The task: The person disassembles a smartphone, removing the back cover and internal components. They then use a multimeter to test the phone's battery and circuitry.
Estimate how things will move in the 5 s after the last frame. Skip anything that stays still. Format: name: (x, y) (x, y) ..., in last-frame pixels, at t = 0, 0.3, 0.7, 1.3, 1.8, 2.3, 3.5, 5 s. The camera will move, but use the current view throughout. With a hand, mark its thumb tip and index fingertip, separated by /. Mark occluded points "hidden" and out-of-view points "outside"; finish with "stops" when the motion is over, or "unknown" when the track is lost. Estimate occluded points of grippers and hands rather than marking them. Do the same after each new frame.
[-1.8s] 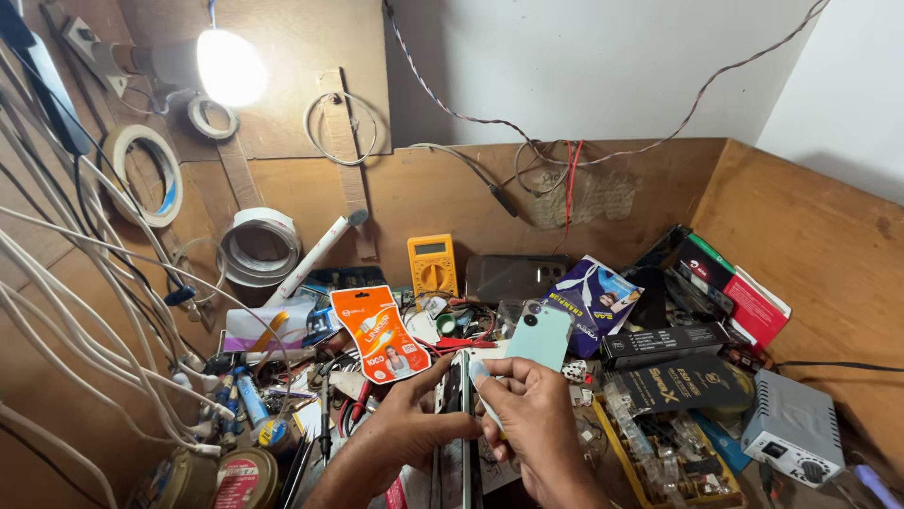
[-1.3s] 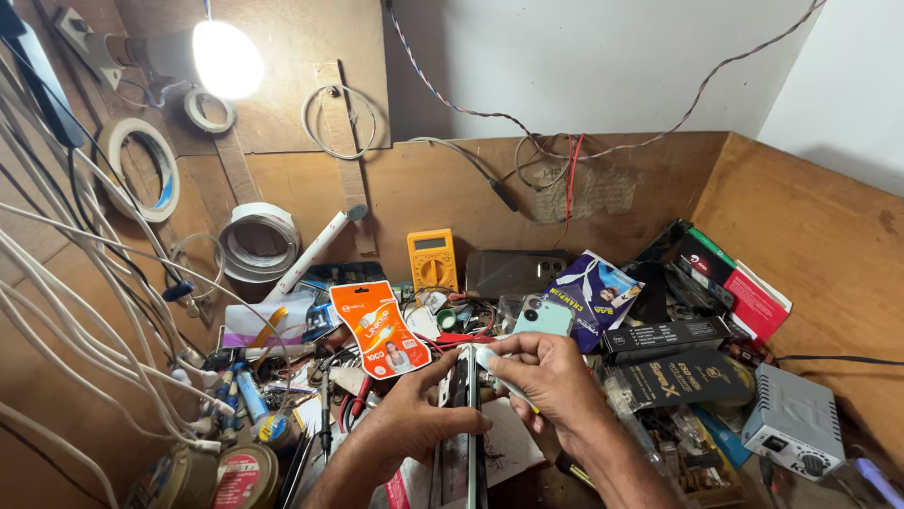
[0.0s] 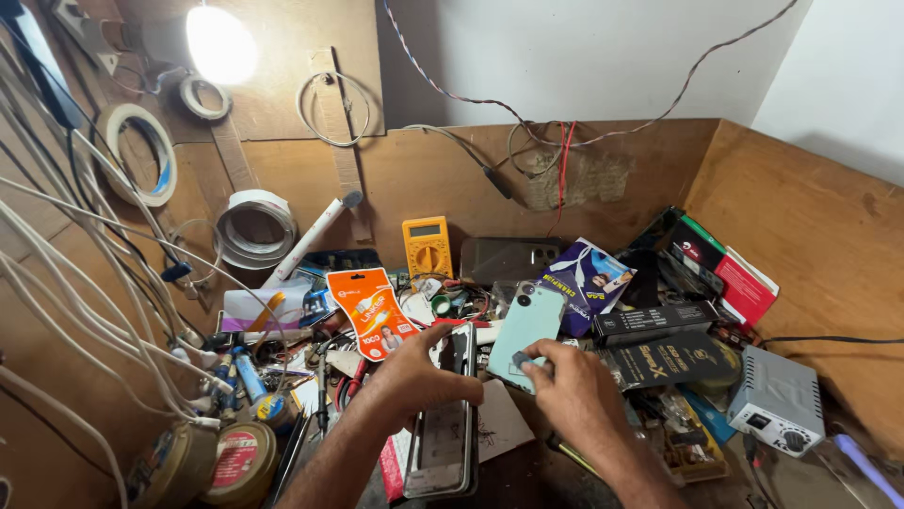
smartphone body with exposed battery: (445, 417) (443, 421) (447, 406) (456, 422) (458, 429) (458, 433) (461, 437) (459, 442)
phone mid-frame housing: (442, 410) (440, 415) (443, 399) (451, 413) (451, 419) (448, 420) (446, 420) (443, 434)
flat white and yellow pry tool with blue tip: (544, 370) (556, 376) (562, 390) stops
left hand: (468, 398)/(450, 332) (468, 403)/(442, 333) (476, 378)/(440, 317) (484, 392)/(450, 336) (486, 398)/(459, 388) (482, 396)/(460, 383) (479, 392)/(463, 389) (481, 381)/(449, 379)
right hand: (528, 371)/(530, 364) (539, 371)/(552, 355) (499, 399)/(471, 391) (497, 412)/(462, 392) (501, 420)/(466, 405) (501, 420)/(461, 405) (501, 424)/(459, 411) (499, 428)/(458, 413)

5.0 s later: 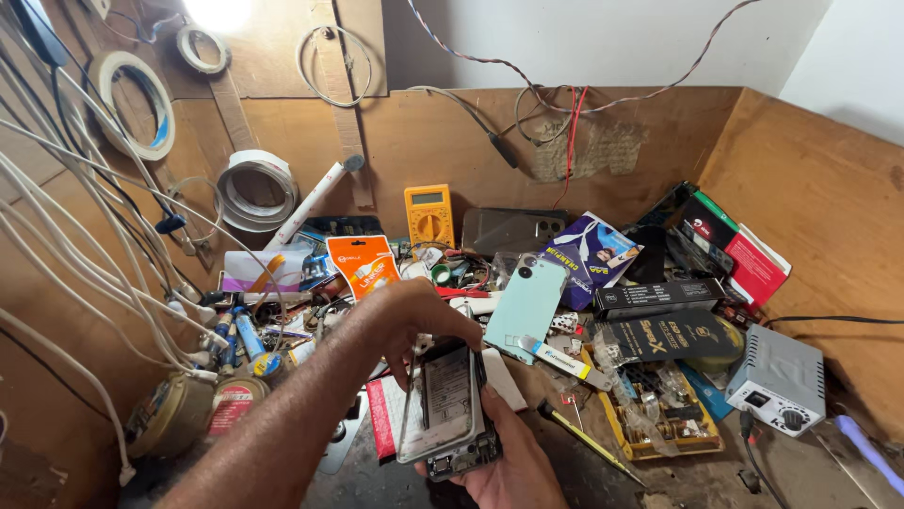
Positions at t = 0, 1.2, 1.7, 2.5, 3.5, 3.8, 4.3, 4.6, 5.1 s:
smartphone body with exposed battery: (455, 404) (453, 390) (441, 382) (453, 384) (451, 384) (441, 385) (428, 394) (425, 397) (423, 400)
phone mid-frame housing: (439, 396) (452, 383) (441, 377) (453, 380) (452, 380) (442, 381) (429, 390) stops
left hand: (479, 346)/(448, 344) (372, 337)/(421, 309) (370, 340)/(420, 313) (370, 344)/(405, 311) (368, 343)/(409, 309) (368, 347)/(407, 309) (380, 347)/(414, 327) stops
right hand: (496, 391)/(455, 376) (495, 380)/(475, 368) (511, 395)/(502, 371) (519, 402)/(498, 363) (515, 397)/(510, 353) (480, 395)/(492, 364) (387, 341)/(395, 331) (381, 338)/(394, 332) (395, 328)/(403, 329)

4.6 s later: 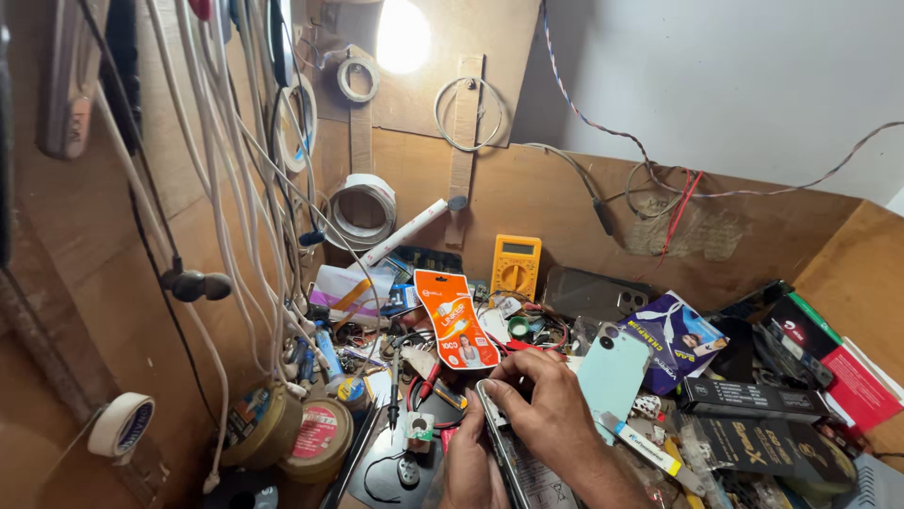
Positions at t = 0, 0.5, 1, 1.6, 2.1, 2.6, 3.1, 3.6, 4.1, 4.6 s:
smartphone body with exposed battery: (520, 460) (514, 462) (537, 455) (530, 452) (532, 451) (530, 447) (534, 440) (561, 448) (537, 440) (552, 452)
phone mid-frame housing: (523, 455) (517, 454) (541, 450) (531, 446) (538, 446) (533, 441) (546, 428) (570, 434) (558, 435) (575, 446)
left hand: (467, 391)/(503, 376) (463, 392)/(497, 379) (469, 383)/(515, 358) (468, 387)/(511, 362) (465, 388)/(510, 360) (465, 386)/(508, 361) (482, 376)/(511, 352) (531, 401)/(518, 367) (523, 399)/(509, 370) (533, 401)/(510, 369)
right hand: (489, 388)/(500, 384) (504, 381)/(509, 383) (614, 437)/(619, 436) (537, 484)/(562, 417) (532, 498)/(575, 406) (533, 490)/(580, 398) (566, 482)/(583, 401) (588, 466)/(566, 397) (500, 388)/(488, 366) (504, 388)/(511, 381)

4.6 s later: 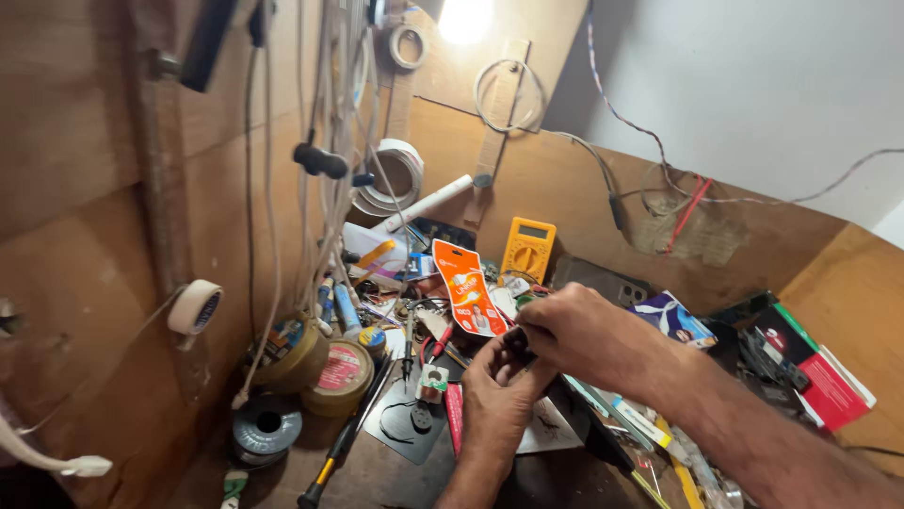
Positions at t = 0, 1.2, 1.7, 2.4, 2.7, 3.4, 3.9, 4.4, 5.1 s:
smartphone body with exposed battery: (568, 403) (575, 398) (573, 393) (567, 408) (556, 407) (544, 410) (547, 413) (543, 418) (615, 390)
phone mid-frame housing: (590, 399) (592, 393) (592, 392) (573, 396) (565, 394) (554, 400) (550, 406) (548, 412) (621, 383)
left hand: (554, 356)/(531, 331) (553, 353)/(544, 343) (558, 349)/(547, 333) (537, 362)/(519, 326) (509, 337)/(537, 333) (470, 332)/(527, 326) (479, 335)/(516, 334) (476, 345)/(497, 336) (549, 466)/(547, 454)
right hand: (531, 341)/(536, 337) (521, 330)/(534, 326) (521, 323)/(540, 324) (589, 451)/(570, 383) (574, 449)/(577, 388) (571, 429)/(580, 390) (558, 447)/(576, 395) (546, 466)/(580, 384) (619, 424)/(652, 365)

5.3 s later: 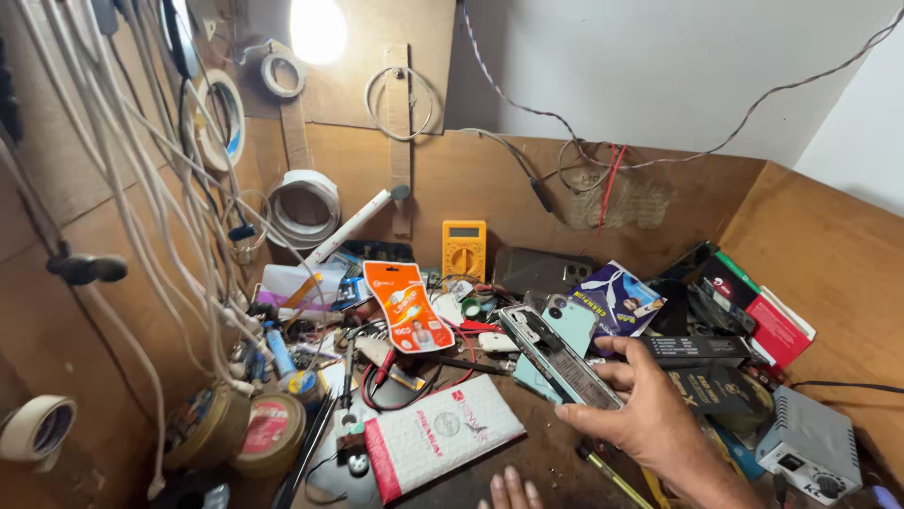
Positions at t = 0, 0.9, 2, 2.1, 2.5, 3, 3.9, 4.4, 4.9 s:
smartphone body with exposed battery: (558, 368) (576, 364) (498, 417) (479, 424) (466, 440) (462, 458) (468, 449) stops
phone mid-frame housing: (562, 359) (573, 361) (496, 411) (480, 418) (474, 428) (484, 424) (484, 420) stops
white and red padded pouch: (444, 436) (456, 416) (453, 436) (443, 441) (422, 465) (431, 439) stops
left hand: (531, 477)/(527, 479) (521, 449)/(516, 399) (457, 499)/(470, 478) (444, 489)/(456, 467) (392, 451)/(395, 414) (405, 431)/(408, 415) stops
right hand: (558, 408)/(593, 341) (583, 398)/(611, 337) (502, 468)/(536, 369) (491, 479)/(523, 373) (471, 486)/(507, 385) (468, 459)/(515, 385) stops

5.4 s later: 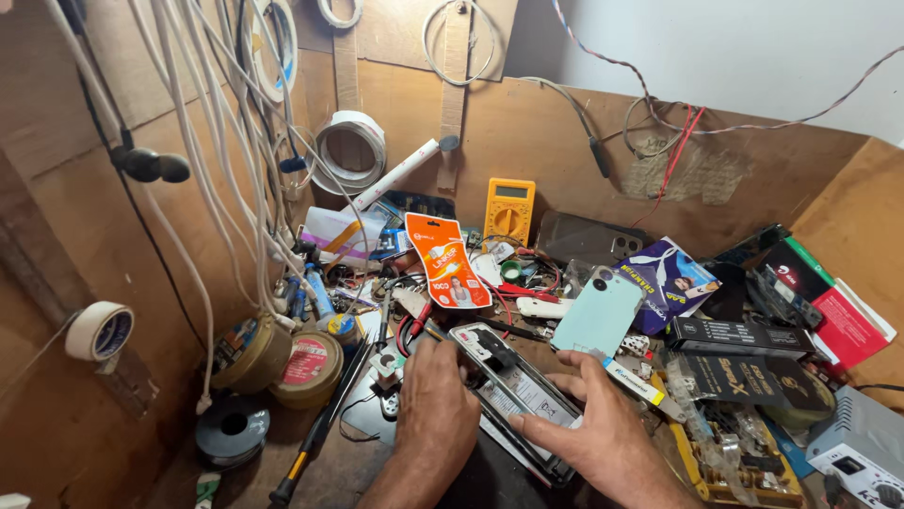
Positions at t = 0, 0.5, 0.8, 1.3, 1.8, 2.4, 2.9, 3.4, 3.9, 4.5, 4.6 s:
smartphone body with exposed battery: (511, 413) (510, 401) (518, 400) (513, 395) (509, 390) (508, 396) (520, 402) (522, 387) (513, 375) stops
phone mid-frame housing: (518, 383) (535, 366) (584, 336) (600, 323) (597, 325) (605, 335) stops
left hand: (456, 374)/(459, 362) (456, 382)/(447, 349) (458, 391)/(452, 351) (450, 387)/(445, 356) (449, 384)/(446, 357) (440, 375)/(434, 352) (434, 373)/(420, 350) (511, 397)/(503, 354) (496, 375)/(495, 337) (494, 372)/(486, 335) (493, 369)/(487, 335)
right hand: (512, 421)/(564, 352) (532, 403)/(588, 344) (573, 369)/(648, 315) (584, 342)/(655, 298) (578, 341)/(649, 293) (538, 418)/(549, 377) (573, 407)/(572, 383) (590, 398)/(577, 388) (571, 422)/(572, 406) (586, 415)/(575, 403) (587, 415)/(576, 405)

